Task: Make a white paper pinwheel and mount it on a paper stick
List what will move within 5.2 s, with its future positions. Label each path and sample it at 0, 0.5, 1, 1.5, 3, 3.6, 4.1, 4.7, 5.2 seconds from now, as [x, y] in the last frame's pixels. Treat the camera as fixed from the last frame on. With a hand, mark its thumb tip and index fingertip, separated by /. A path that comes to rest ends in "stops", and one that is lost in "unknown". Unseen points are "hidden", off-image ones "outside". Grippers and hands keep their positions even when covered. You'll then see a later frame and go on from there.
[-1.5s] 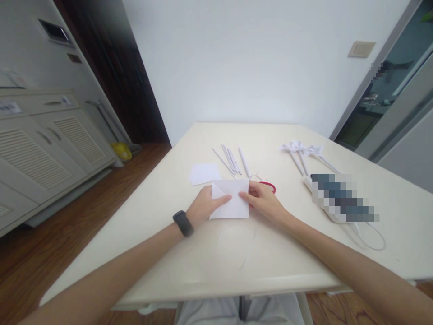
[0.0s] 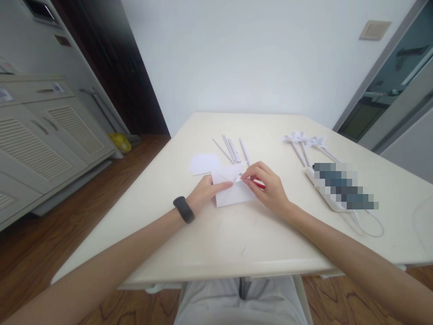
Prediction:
white paper square with diagonal cuts: [234, 186] [234, 188] [234, 189] [233, 189] [240, 196] [236, 204] [237, 206] [237, 208] [237, 212]
left hand: [234, 181]/[236, 177] [234, 183]/[238, 180] [236, 184]/[237, 184] [237, 185]/[238, 180] [234, 182]/[235, 181] [234, 184]/[234, 186] [235, 185]/[236, 185] [236, 186]/[236, 188] [236, 185]/[236, 189]

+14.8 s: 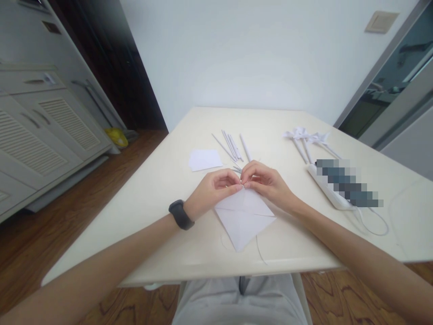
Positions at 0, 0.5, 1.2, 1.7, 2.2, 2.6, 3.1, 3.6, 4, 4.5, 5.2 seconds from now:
white paper square with diagonal cuts: [243, 214] [246, 215] [241, 217] [241, 214] [243, 207] [244, 205] [244, 205] [245, 209] [246, 211] [247, 211] [248, 215]

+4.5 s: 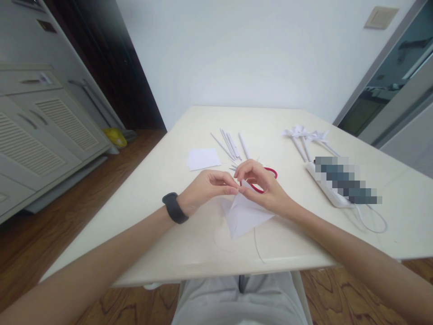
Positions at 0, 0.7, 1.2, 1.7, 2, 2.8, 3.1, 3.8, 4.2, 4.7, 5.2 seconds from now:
white paper square with diagonal cuts: [244, 210] [245, 215] [246, 217] [248, 221] [248, 219] [249, 221] [249, 221] [240, 227] [234, 224] [237, 215] [247, 214]
left hand: [239, 191]/[237, 192] [240, 187]/[239, 192] [240, 188]/[239, 193] [240, 196]/[236, 197] [239, 198]/[235, 198] [240, 194]/[237, 197] [240, 194]/[238, 198] [241, 197]/[239, 201] [241, 190]/[236, 197] [239, 188]/[236, 192] [238, 189]/[239, 189]
right hand: [240, 189]/[239, 182] [240, 187]/[236, 181] [240, 188]/[241, 186] [238, 196]/[240, 193] [240, 199]/[241, 194] [241, 196]/[241, 189] [245, 186]/[242, 185] [244, 188]/[241, 187] [241, 190]/[241, 190] [238, 190]/[241, 188] [239, 187]/[242, 186]

